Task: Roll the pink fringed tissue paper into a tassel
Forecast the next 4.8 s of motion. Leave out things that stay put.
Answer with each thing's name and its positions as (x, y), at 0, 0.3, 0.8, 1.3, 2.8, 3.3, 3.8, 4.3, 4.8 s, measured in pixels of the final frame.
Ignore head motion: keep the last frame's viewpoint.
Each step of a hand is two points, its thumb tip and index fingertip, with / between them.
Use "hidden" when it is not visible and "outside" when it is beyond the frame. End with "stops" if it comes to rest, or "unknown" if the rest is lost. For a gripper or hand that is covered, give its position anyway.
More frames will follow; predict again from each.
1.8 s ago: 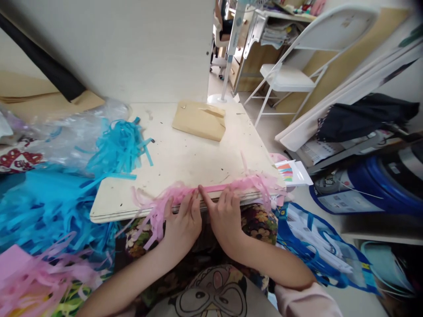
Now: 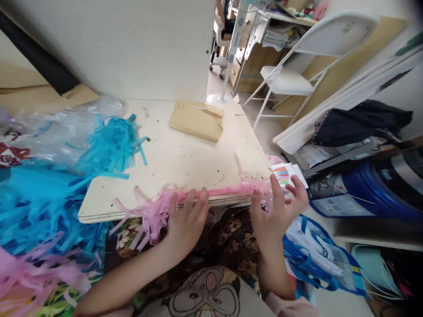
pink fringed tissue paper tassel: (213, 191) (208, 194) (205, 198) (206, 198) (201, 194) (204, 192) (205, 191) stops
left hand: (201, 207)/(210, 196) (201, 206)/(208, 197) (199, 203)/(203, 200) (194, 201)/(195, 202) (195, 192)/(194, 198) (191, 191)/(186, 198) (187, 189)/(181, 198) stops
right hand: (251, 193)/(259, 178) (214, 205)/(207, 199) (209, 204)/(206, 203) (221, 200)/(219, 202) (203, 194)/(208, 196) (218, 190)/(222, 192) (222, 188)/(229, 190) stops

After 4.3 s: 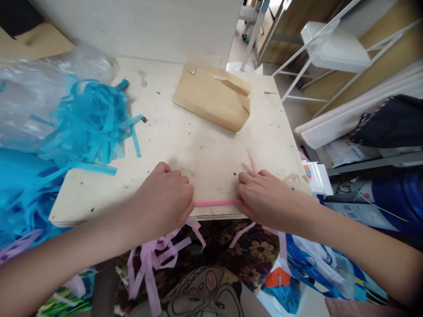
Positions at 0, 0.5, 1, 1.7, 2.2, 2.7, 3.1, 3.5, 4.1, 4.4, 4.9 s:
pink fringed tissue paper tassel: (215, 203) (217, 203) (217, 205) (215, 204) (215, 204) (208, 203) (211, 202) (220, 215) (226, 224) (225, 247) outside
left hand: (190, 197)/(179, 207) (188, 200)/(182, 209) (199, 208)/(199, 216) (192, 230)/(205, 209) (191, 232)/(198, 221) (188, 231)/(191, 225) (190, 231)/(192, 225) (195, 229)/(201, 224) (198, 238)/(209, 228) (200, 269)/(221, 259) outside
right hand: (237, 200)/(246, 203) (239, 199)/(245, 204) (229, 203)/(232, 206) (234, 222)/(233, 201) (218, 223)/(199, 198) (228, 219)/(220, 194) (244, 218)/(236, 194) (236, 224)/(237, 209) (244, 228)/(237, 219) (252, 275)/(238, 259) outside

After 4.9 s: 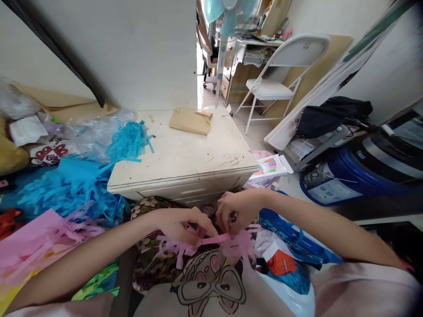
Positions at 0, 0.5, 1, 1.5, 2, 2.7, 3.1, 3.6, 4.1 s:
pink fringed tissue paper tassel: (213, 240) (209, 220) (211, 215) (204, 211) (207, 217) (222, 230) (212, 211) (193, 212) (162, 205)
left hand: (202, 241)/(217, 244) (207, 207)/(208, 196) (208, 197)/(204, 194) (205, 185)/(205, 181) (207, 191)/(203, 183) (206, 198)/(207, 199) (202, 180)/(204, 168) (193, 194)/(194, 195) (165, 188)/(166, 188)
right hand: (231, 233)/(232, 239) (212, 203)/(211, 205) (207, 196)/(209, 197) (203, 187)/(204, 188) (205, 195)/(209, 198) (214, 213)/(217, 213) (207, 197)/(212, 200) (192, 199)/(195, 200) (192, 203)/(184, 192)

